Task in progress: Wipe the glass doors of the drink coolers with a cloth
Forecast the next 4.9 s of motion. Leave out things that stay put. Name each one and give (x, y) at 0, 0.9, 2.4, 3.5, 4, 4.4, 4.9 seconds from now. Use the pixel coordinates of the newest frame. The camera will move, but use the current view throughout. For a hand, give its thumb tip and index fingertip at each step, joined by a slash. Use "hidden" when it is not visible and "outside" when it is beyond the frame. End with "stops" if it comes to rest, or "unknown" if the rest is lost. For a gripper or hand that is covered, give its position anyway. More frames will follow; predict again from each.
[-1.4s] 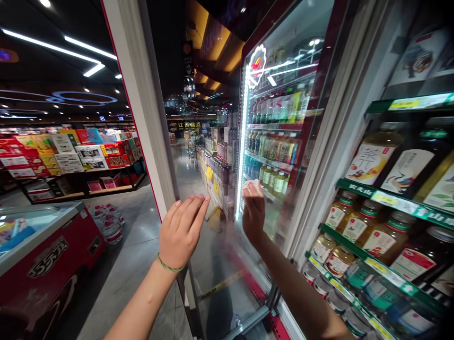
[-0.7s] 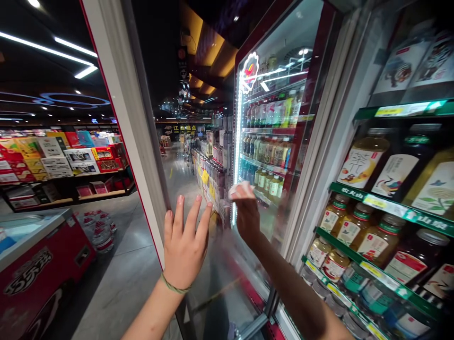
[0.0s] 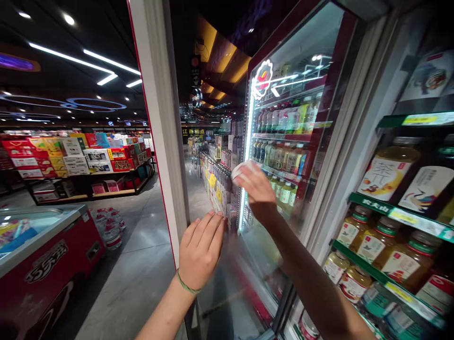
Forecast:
white cloth: (244, 172) (219, 190) (278, 208) (315, 206) (314, 203) (299, 211) (307, 220)
red-framed glass cooler door: (241, 179) (240, 195) (252, 184) (257, 191) (252, 188) stops
left hand: (217, 231)/(228, 220) (192, 246)/(200, 254) (247, 226)/(250, 214) (280, 235)/(288, 223) (279, 234)/(291, 222) (275, 231)/(286, 221) (274, 235)/(289, 223)
right hand: (248, 188)/(233, 180) (217, 207)/(201, 206) (281, 218)/(277, 209) (304, 219)/(308, 203) (310, 213)/(314, 196) (304, 218)/(300, 207) (298, 229)/(296, 215)

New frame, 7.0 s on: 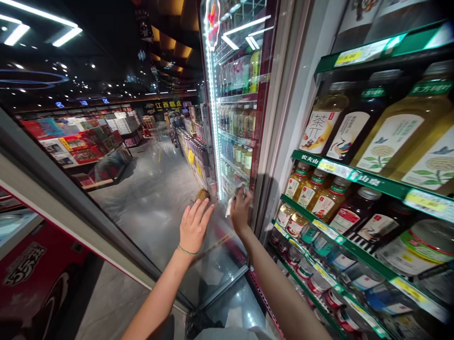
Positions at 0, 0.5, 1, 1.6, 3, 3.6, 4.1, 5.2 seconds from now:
white cloth: (235, 200) (219, 200) (231, 181) (211, 187) (236, 192) (223, 193) (204, 206) (207, 189)
left hand: (203, 217)/(213, 207) (196, 219)/(204, 208) (191, 220)/(200, 210) (190, 221)/(200, 210) (193, 223)/(203, 212) (186, 226)/(196, 214) (181, 228)/(189, 218) (162, 228)/(166, 214)
right hand: (233, 201)/(240, 187) (219, 206)/(217, 194) (222, 197)/(223, 184) (213, 196)/(207, 187) (229, 197)/(240, 185) (213, 206)/(215, 194) (200, 214)/(199, 203) (199, 202)/(202, 187)

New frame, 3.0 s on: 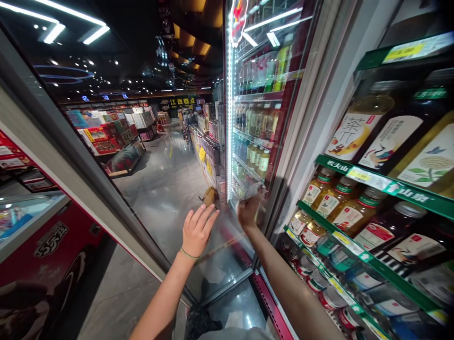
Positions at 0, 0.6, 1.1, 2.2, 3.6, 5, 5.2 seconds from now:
white cloth: (253, 193) (239, 193) (219, 204) (223, 187) (196, 207) (181, 205) (177, 208)
red-framed glass cooler door: (202, 161) (201, 161) (196, 162) (198, 166) (187, 158) (172, 170) (171, 170)
left hand: (208, 220)/(219, 211) (202, 223)/(212, 212) (197, 224)/(206, 215) (178, 221)/(183, 209) (160, 241)/(170, 233) (133, 243)/(138, 239) (134, 243)/(137, 239)
right hand: (244, 197)/(258, 186) (227, 205)/(231, 193) (214, 211)/(214, 200) (214, 200)/(218, 185) (190, 216)/(192, 203) (171, 215)/(169, 205) (169, 220)/(172, 208)

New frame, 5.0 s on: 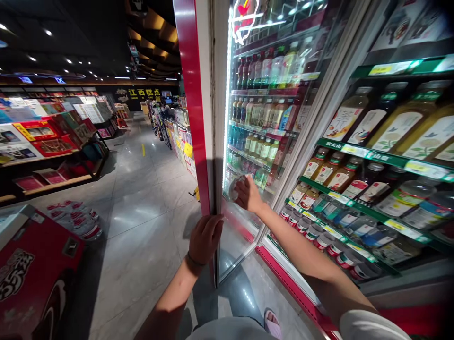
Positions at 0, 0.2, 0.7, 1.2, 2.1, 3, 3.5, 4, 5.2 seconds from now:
white cloth: (236, 187) (228, 191) (238, 194) (224, 200) (243, 193) (263, 195) (270, 189) (280, 180) (279, 189)
red-framed glass cooler door: (248, 151) (247, 152) (247, 156) (246, 155) (240, 146) (227, 128) hidden hidden (258, 202)
left hand: (220, 222)/(224, 217) (218, 222)/(222, 218) (218, 223)/(224, 219) (217, 224)/(224, 220) (225, 227)/(233, 223) (244, 210)/(250, 201) unknown
right hand: (227, 197)/(224, 189) (224, 203)/(222, 192) (227, 204)/(227, 193) (221, 207)/(222, 196) (230, 206)/(230, 199) (256, 202)/(254, 197) (265, 195)/(269, 186) (275, 184)/(285, 176) (273, 193)/(283, 186)

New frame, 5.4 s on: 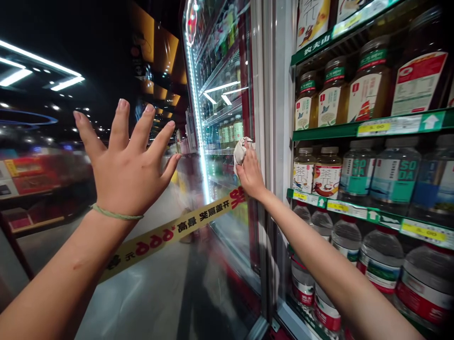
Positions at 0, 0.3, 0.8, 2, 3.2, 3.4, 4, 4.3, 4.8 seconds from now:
white cloth: (241, 152) (244, 162) (235, 162) (200, 139) (156, 136) (134, 139) (94, 130) (58, 122) outside
red-framed glass cooler door: (156, 113) (160, 114) (157, 107) (140, 97) (135, 87) (134, 86) (122, 76) (124, 90) (126, 86)
left hand: (180, 156)/(181, 126) (177, 159)/(183, 125) (179, 158)/(183, 126) (146, 204)/(160, 178) (126, 206)/(138, 193) (125, 206)/(137, 193) (107, 216)/(121, 200) (102, 229)/(113, 207) (113, 235)/(114, 208)
right hand: (241, 162)/(251, 140) (241, 173)/(249, 151) (234, 171)/(243, 148) (195, 165)/(188, 134) (164, 159)/(135, 149) (153, 155)/(115, 151) (114, 149)/(74, 150) (85, 151)/(32, 154) (36, 140)/outside

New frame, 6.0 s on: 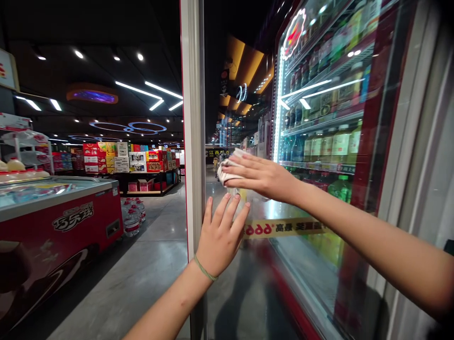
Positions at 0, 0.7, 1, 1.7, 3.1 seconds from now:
white cloth: (230, 168) (276, 164) (280, 176) (273, 179) (318, 200)
red-framed glass cooler door: (277, 118) (279, 126) (275, 129) hidden (279, 151)
right hand: (241, 177)/(225, 178) (280, 181)/(261, 175) (289, 190)/(271, 183) (278, 195)/(262, 192) (323, 214)/(307, 206)

